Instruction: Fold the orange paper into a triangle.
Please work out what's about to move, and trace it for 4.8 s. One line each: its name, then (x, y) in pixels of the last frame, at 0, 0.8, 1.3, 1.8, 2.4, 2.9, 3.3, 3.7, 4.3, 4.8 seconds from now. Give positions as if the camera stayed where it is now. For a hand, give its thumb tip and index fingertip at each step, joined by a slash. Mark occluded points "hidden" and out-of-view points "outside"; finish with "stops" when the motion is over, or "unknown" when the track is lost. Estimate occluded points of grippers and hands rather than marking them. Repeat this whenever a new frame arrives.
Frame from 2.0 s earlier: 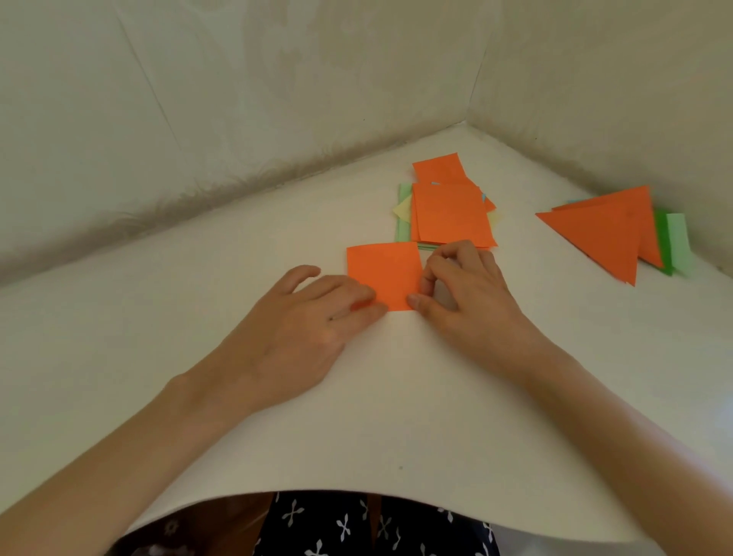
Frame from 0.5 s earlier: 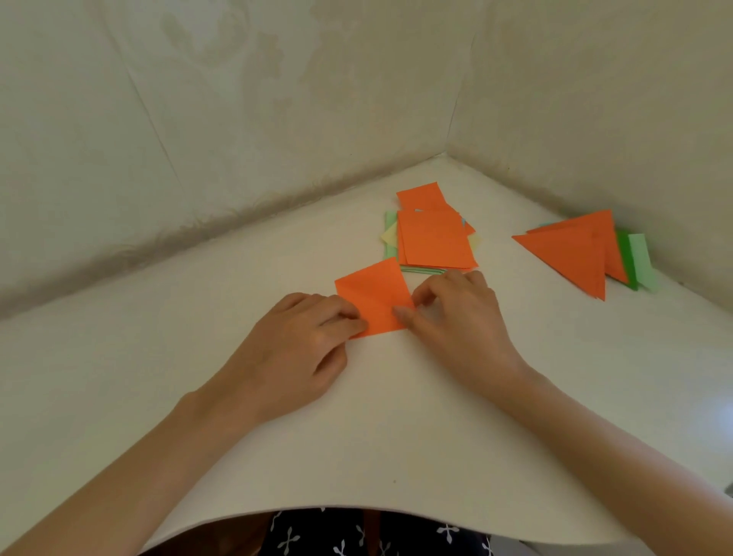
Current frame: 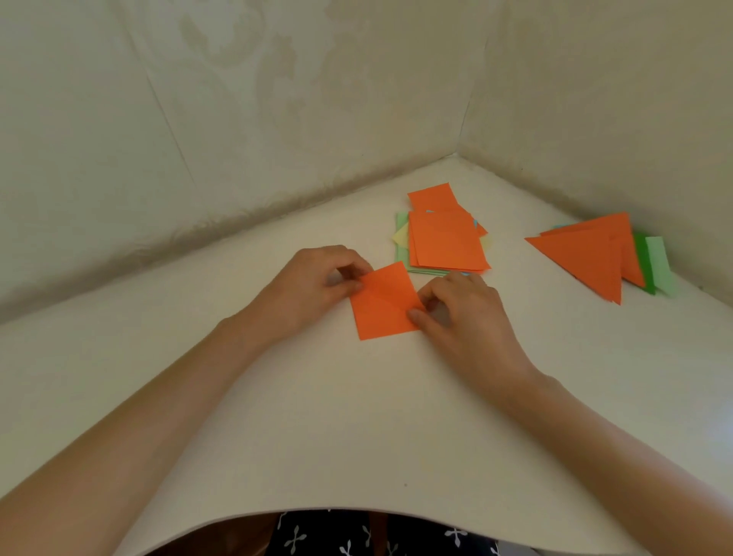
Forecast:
small orange paper: (385, 300) (381, 318) (374, 316) (376, 315) (379, 314) (380, 311) (379, 310) (377, 312) (555, 228) (604, 254)
left hand: (356, 285)/(368, 274) (367, 317)/(366, 307) (352, 345)/(353, 325) (352, 346)/(353, 324) (388, 354)/(391, 330) (370, 316)/(378, 307) (381, 277)/(355, 263) (384, 321)/(363, 292) (458, 267)/(454, 268) (453, 284)/(454, 279)
right hand: (410, 307)/(417, 305) (428, 324)/(401, 315) (389, 287)/(352, 289) (493, 318)/(422, 309) (482, 317)/(420, 316) (474, 314)/(421, 317) (469, 312)/(421, 317) (395, 323)/(398, 299) (584, 259)/(581, 262) (623, 292)/(584, 265)

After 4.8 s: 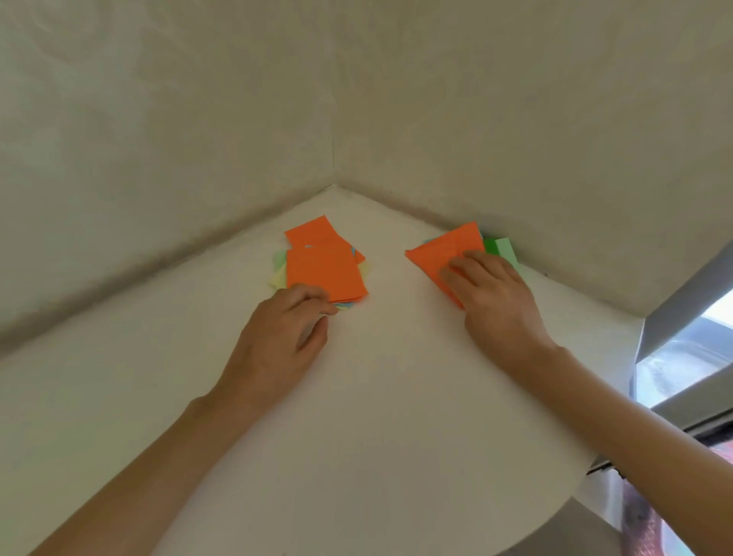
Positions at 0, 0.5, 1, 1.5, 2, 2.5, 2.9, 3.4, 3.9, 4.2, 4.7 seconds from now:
small orange paper: (462, 261) (463, 271) (464, 282) stops
larger orange paper: (325, 272) (325, 272) (319, 275) (295, 334) (277, 344) (263, 345) stops
left hand: (326, 319)/(333, 311) (307, 329)/(312, 310) (244, 349)/(260, 342) (253, 386)/(257, 379) (231, 382)/(234, 386) (228, 376)/(216, 391) (223, 373)/(213, 390) (228, 378)/(211, 392) (224, 371)/(210, 389) (223, 379)/(209, 392) (201, 384)/(195, 396)
right hand: (479, 294)/(450, 274) (453, 297)/(415, 286) (334, 298)/(332, 297) (312, 354)/(303, 368) (286, 350)/(307, 363) (263, 332)/(289, 338) (257, 327)/(277, 328) stops

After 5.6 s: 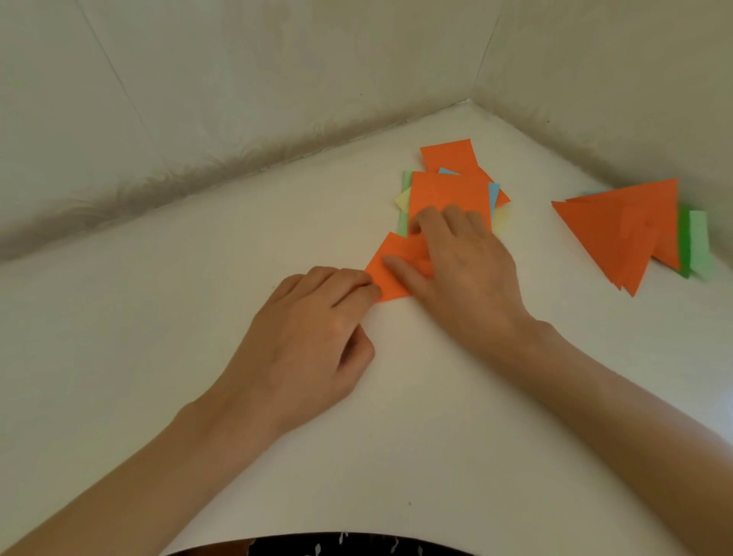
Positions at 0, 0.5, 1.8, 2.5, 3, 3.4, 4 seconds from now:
larger orange paper: (396, 268) (402, 268) (398, 266) (392, 270) (409, 267) (430, 259) (434, 258)
left hand: (354, 325)/(368, 298) (361, 321)/(373, 294) (355, 319)/(355, 296) (325, 332)/(311, 307) (383, 282)/(373, 255) (393, 250)/(396, 237) (396, 247)/(400, 236)
right hand: (394, 246)/(420, 237) (407, 314)/(420, 283) (437, 287)/(442, 273) (427, 295)/(430, 283) (409, 265)/(435, 211) (433, 243)/(434, 239) (442, 229)/(432, 248)

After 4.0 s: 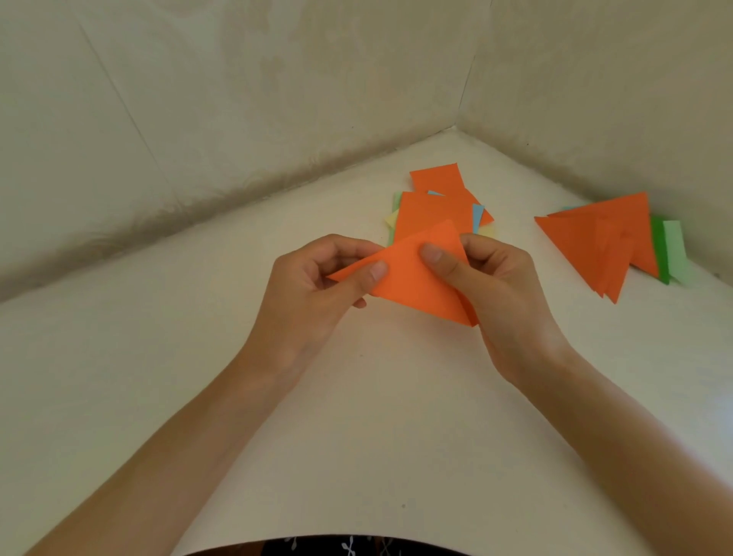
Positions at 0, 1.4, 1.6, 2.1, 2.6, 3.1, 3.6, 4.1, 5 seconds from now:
larger orange paper: (419, 273) (373, 292) (369, 294) (371, 292) (364, 299) (375, 292) (377, 293) (377, 292) (374, 308)
left hand: (383, 264)/(386, 254) (353, 271)/(343, 286) (339, 287)/(338, 271) (340, 336)/(362, 317) (276, 336)/(292, 336) (351, 337)/(359, 333) (344, 337)/(355, 332) (344, 341)/(362, 330) (370, 336)/(358, 319)
right hand: (423, 247)/(419, 264) (479, 301)/(408, 291) (460, 299)/(399, 297) (457, 291)/(398, 300) (458, 295)/(398, 295) (458, 315)/(387, 295) (493, 311)/(418, 298) (461, 284)/(441, 265) (382, 357)/(373, 337)

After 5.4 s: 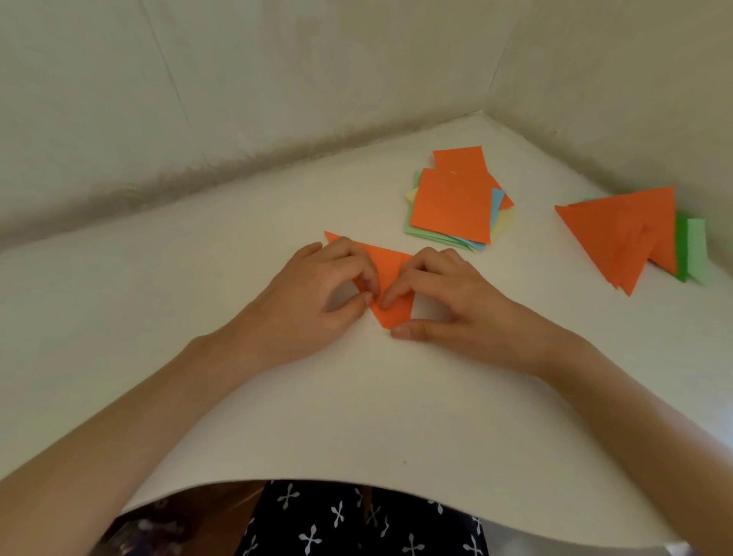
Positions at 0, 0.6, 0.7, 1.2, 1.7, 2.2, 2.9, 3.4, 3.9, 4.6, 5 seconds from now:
larger orange paper: (383, 273) (382, 264) (384, 264) (381, 264) (379, 264) (378, 265) (384, 264) (385, 268) (386, 269) (398, 286) (399, 286)
left hand: (373, 295)/(377, 297) (375, 300)/(370, 300) (369, 305)/(367, 304) (324, 314)/(371, 317) (333, 321)/(369, 323) (336, 325)/(373, 320) (344, 320)/(372, 322) (333, 340)/(366, 322) (337, 337)/(378, 318) (376, 320)/(362, 311) (370, 311)/(354, 306)
right hand: (390, 326)/(375, 303) (392, 319)/(386, 299) (395, 308)/(385, 303) (391, 315)/(391, 310) (390, 311)/(394, 312) (389, 307)/(398, 308) (455, 309)/(389, 301) (450, 304)/(404, 306) (443, 306)/(400, 308) (410, 316)/(403, 292) (404, 324)/(405, 297)

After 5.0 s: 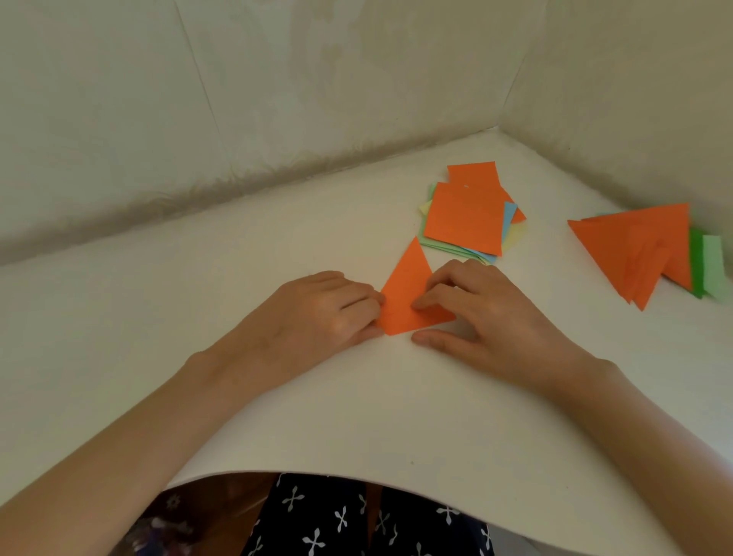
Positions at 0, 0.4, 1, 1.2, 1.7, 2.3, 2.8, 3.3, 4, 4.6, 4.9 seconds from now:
larger orange paper: (411, 293) (412, 285) (401, 277) (400, 277) (400, 279) (402, 277) (400, 278) (399, 278) (401, 286) stops
left hand: (382, 317)/(367, 312) (379, 310)/(370, 312) (380, 303)/(361, 314) (373, 304)/(358, 311) (353, 314)/(379, 311) (352, 329)/(369, 318) (355, 333)/(365, 324) (359, 334)/(375, 308) (360, 264)/(363, 265) (363, 243)/(364, 255) (364, 268)/(375, 253)
right hand: (414, 330)/(416, 305) (418, 295)/(425, 301) (397, 279)/(431, 286) (393, 277)/(432, 283) (393, 278)/(432, 283) (408, 325)/(396, 298) (415, 311)/(407, 293) (411, 319)/(409, 296) (415, 278)/(394, 244) (413, 257)/(414, 259) (419, 253)/(423, 246)

